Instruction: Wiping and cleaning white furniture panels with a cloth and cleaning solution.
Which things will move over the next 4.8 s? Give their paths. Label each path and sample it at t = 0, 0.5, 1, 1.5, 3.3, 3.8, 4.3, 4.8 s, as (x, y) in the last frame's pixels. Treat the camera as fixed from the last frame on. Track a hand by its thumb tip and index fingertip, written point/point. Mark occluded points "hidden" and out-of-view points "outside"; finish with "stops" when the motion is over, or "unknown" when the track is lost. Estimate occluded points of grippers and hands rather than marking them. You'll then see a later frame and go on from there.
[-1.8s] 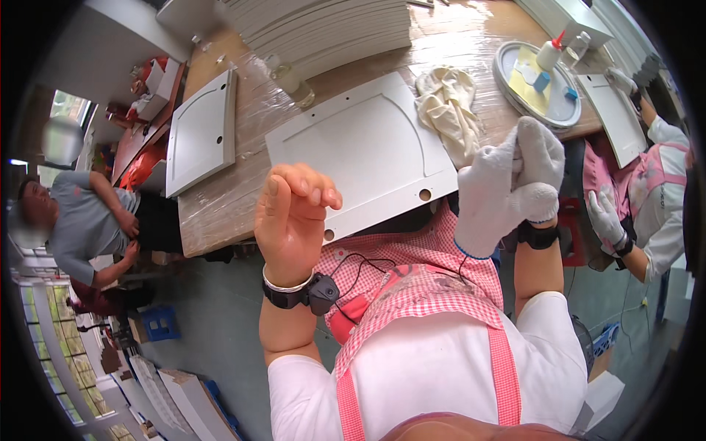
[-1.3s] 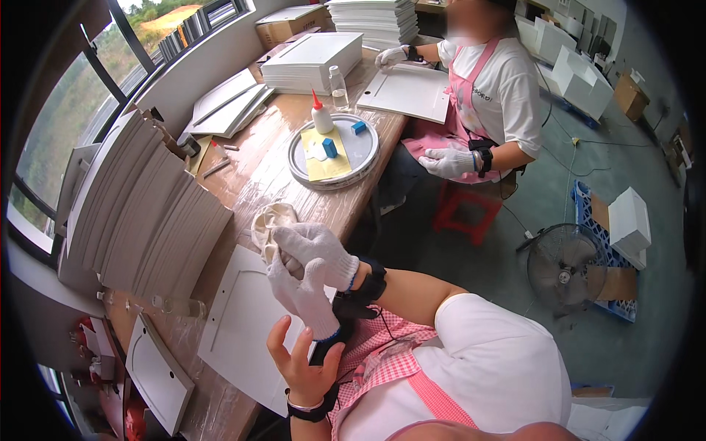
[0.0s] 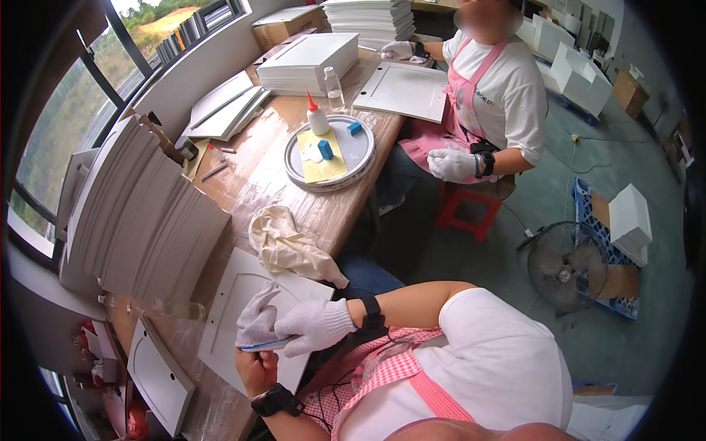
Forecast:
white cabinet door panel: (245, 309) (245, 309) (245, 309) (270, 326) (259, 311) stops
cream wiping cloth: (287, 243) (287, 243) (287, 243) (275, 232) (319, 236) (321, 238) (322, 237) (316, 220)
clear bottle of cleaning solution: (180, 309) (180, 309) (180, 309) (180, 309) (279, 329) (285, 327) (285, 327) (178, 323)
left hand: (254, 333)/(261, 326) (226, 312)/(260, 299) (237, 316)/(214, 318) (269, 388)/(242, 388) (261, 351)/(259, 333) (274, 348)/(269, 330) (277, 352)/(270, 329) (191, 318)/(173, 319)
right hand: (287, 354)/(293, 343) (275, 370)/(273, 360) (295, 373)/(293, 368) (273, 238)/(262, 217) (303, 223)/(307, 212) (307, 222)/(311, 212) (308, 221)/(312, 211) (306, 211)/(303, 202)

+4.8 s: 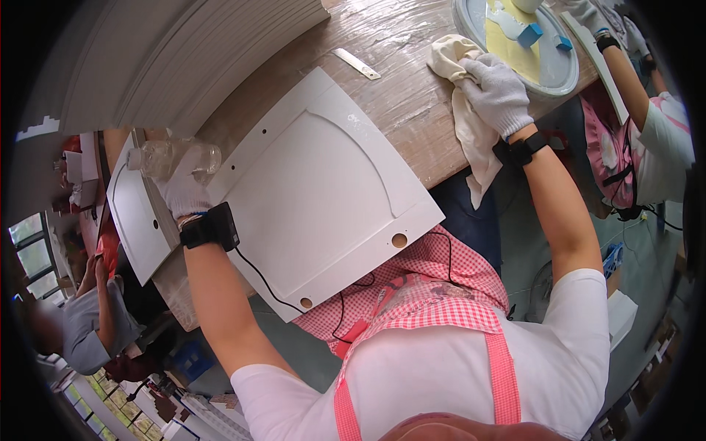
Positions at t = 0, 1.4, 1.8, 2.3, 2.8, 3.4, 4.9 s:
white cabinet door panel: (314, 193) (336, 210) (313, 219) (316, 217) (309, 230) (317, 222) (334, 210)
thin metal scraper blade: (357, 64) (488, 177) (459, 180) (482, 161) (475, 160) (472, 171) (442, 186)
left hand: (200, 151)/(172, 145) (311, 273)/(305, 255) (294, 276)/(292, 258) (320, 273)/(325, 253) (307, 280)/(314, 262) (304, 279)/(311, 263) (297, 283)/(302, 265)
right hand: (459, 76)/(459, 62) (500, 177)/(486, 164) (460, 180)/(465, 155) (490, 156)/(487, 146) (487, 157)/(484, 142) (480, 166)/(480, 149) (449, 183)/(444, 171)

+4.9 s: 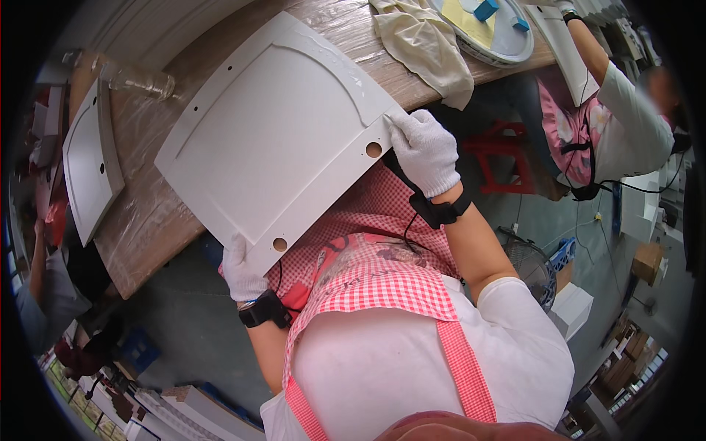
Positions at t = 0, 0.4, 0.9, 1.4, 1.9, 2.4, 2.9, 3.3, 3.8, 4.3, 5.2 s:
thin metal scraper blade: (388, 118) (387, 122) (397, 111) (397, 112) (395, 112) (388, 116) (392, 116) (384, 121) (386, 119) (391, 120) (408, 108)
right hand: (396, 128)/(392, 114) (395, 129)/(389, 116) (405, 120)/(403, 107) (403, 122)/(401, 110) (400, 122)/(399, 112) (396, 128)/(391, 116) (400, 126)/(397, 113) (395, 130)/(391, 118) (395, 128)/(391, 116) (401, 131)/(395, 116) (411, 114)/(407, 103)

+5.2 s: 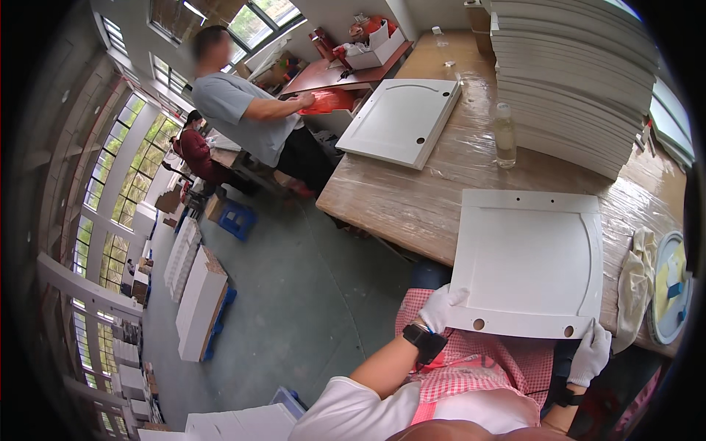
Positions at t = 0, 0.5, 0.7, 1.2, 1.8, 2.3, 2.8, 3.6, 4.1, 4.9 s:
thin metal scraper blade: (595, 324) (591, 323) (588, 322) (594, 322) (592, 327) (590, 322) (587, 321) (584, 322) (594, 326) (614, 278)
right hand: (593, 329)/(597, 321) (588, 329)/(591, 324) (587, 329)/(590, 323) (593, 327)/(596, 322) (592, 331)/(594, 327) (590, 330)/(593, 323) (584, 331)/(588, 323) (584, 331)/(589, 323) (593, 333)/(598, 327) (615, 285)/(615, 280)

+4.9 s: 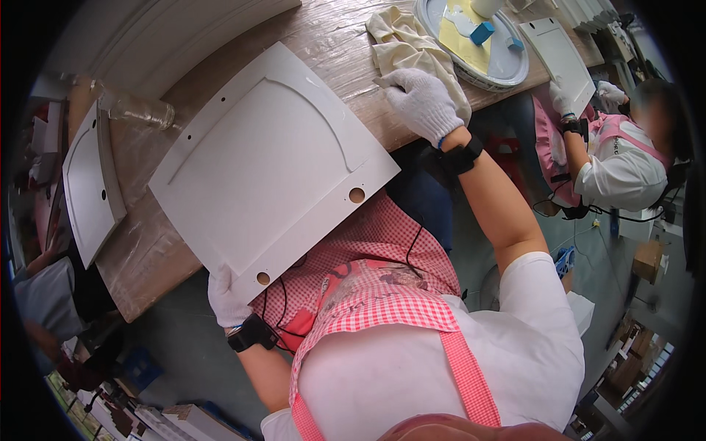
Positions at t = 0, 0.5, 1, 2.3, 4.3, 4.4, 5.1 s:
white cabinet door panel: (270, 171) (273, 170) (270, 166) (264, 172) (260, 150) (264, 145) (270, 138)
cream wiping cloth: (410, 51) (400, 47) (393, 114) (309, 78) (382, 135) (379, 138) (324, 187)
thin metal scraper blade: (381, 82) (323, 23) stops
left hand: (221, 265)/(224, 250) (224, 264)/(226, 248) (221, 262)/(223, 245) (231, 264)/(233, 246) (245, 218)/(254, 204) (248, 212)/(257, 200) (250, 207)/(260, 196)
right hand: (388, 87)/(385, 82) (399, 72)/(402, 61) (385, 152)/(383, 140) (323, 79)/(317, 77) (378, 143)/(371, 127) (375, 147)/(368, 130) (332, 189)/(323, 174)

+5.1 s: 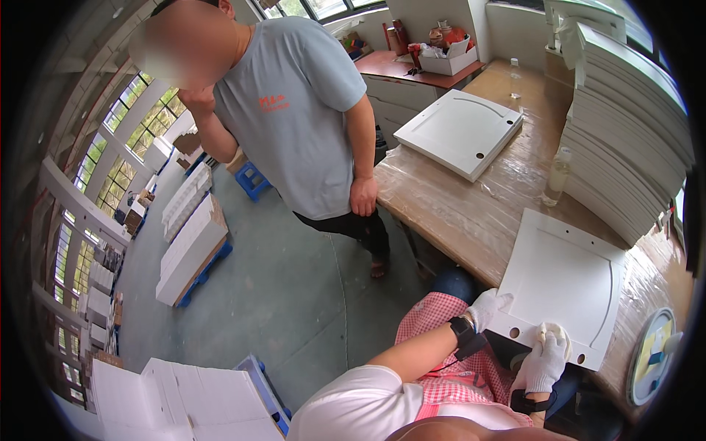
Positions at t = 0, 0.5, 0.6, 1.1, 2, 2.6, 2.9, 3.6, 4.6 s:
white cabinet door panel: (560, 287) (564, 289) (562, 287) (559, 287) (560, 292) (558, 284) (569, 290) (575, 279) (568, 281)
cream wiping cloth: (552, 338) (568, 343) (540, 335) (531, 331) (560, 338) (531, 318) (513, 322) (521, 297) (520, 301)
left hand: (511, 293)/(515, 296) (507, 294)/(511, 300) (502, 291)/(506, 296) (492, 287)/(500, 290) (501, 291)/(510, 298) (506, 288)/(520, 297) (517, 295)/(528, 304) (518, 290)/(534, 300) (518, 294)/(533, 298)
right hand: (543, 345)/(550, 334) (554, 344)/(560, 338) (529, 337)/(534, 333) (512, 330)/(519, 327) (547, 339)/(552, 336) (526, 326)/(533, 319) (507, 324)/(511, 317) (523, 293)/(527, 288) (521, 299)/(525, 295)

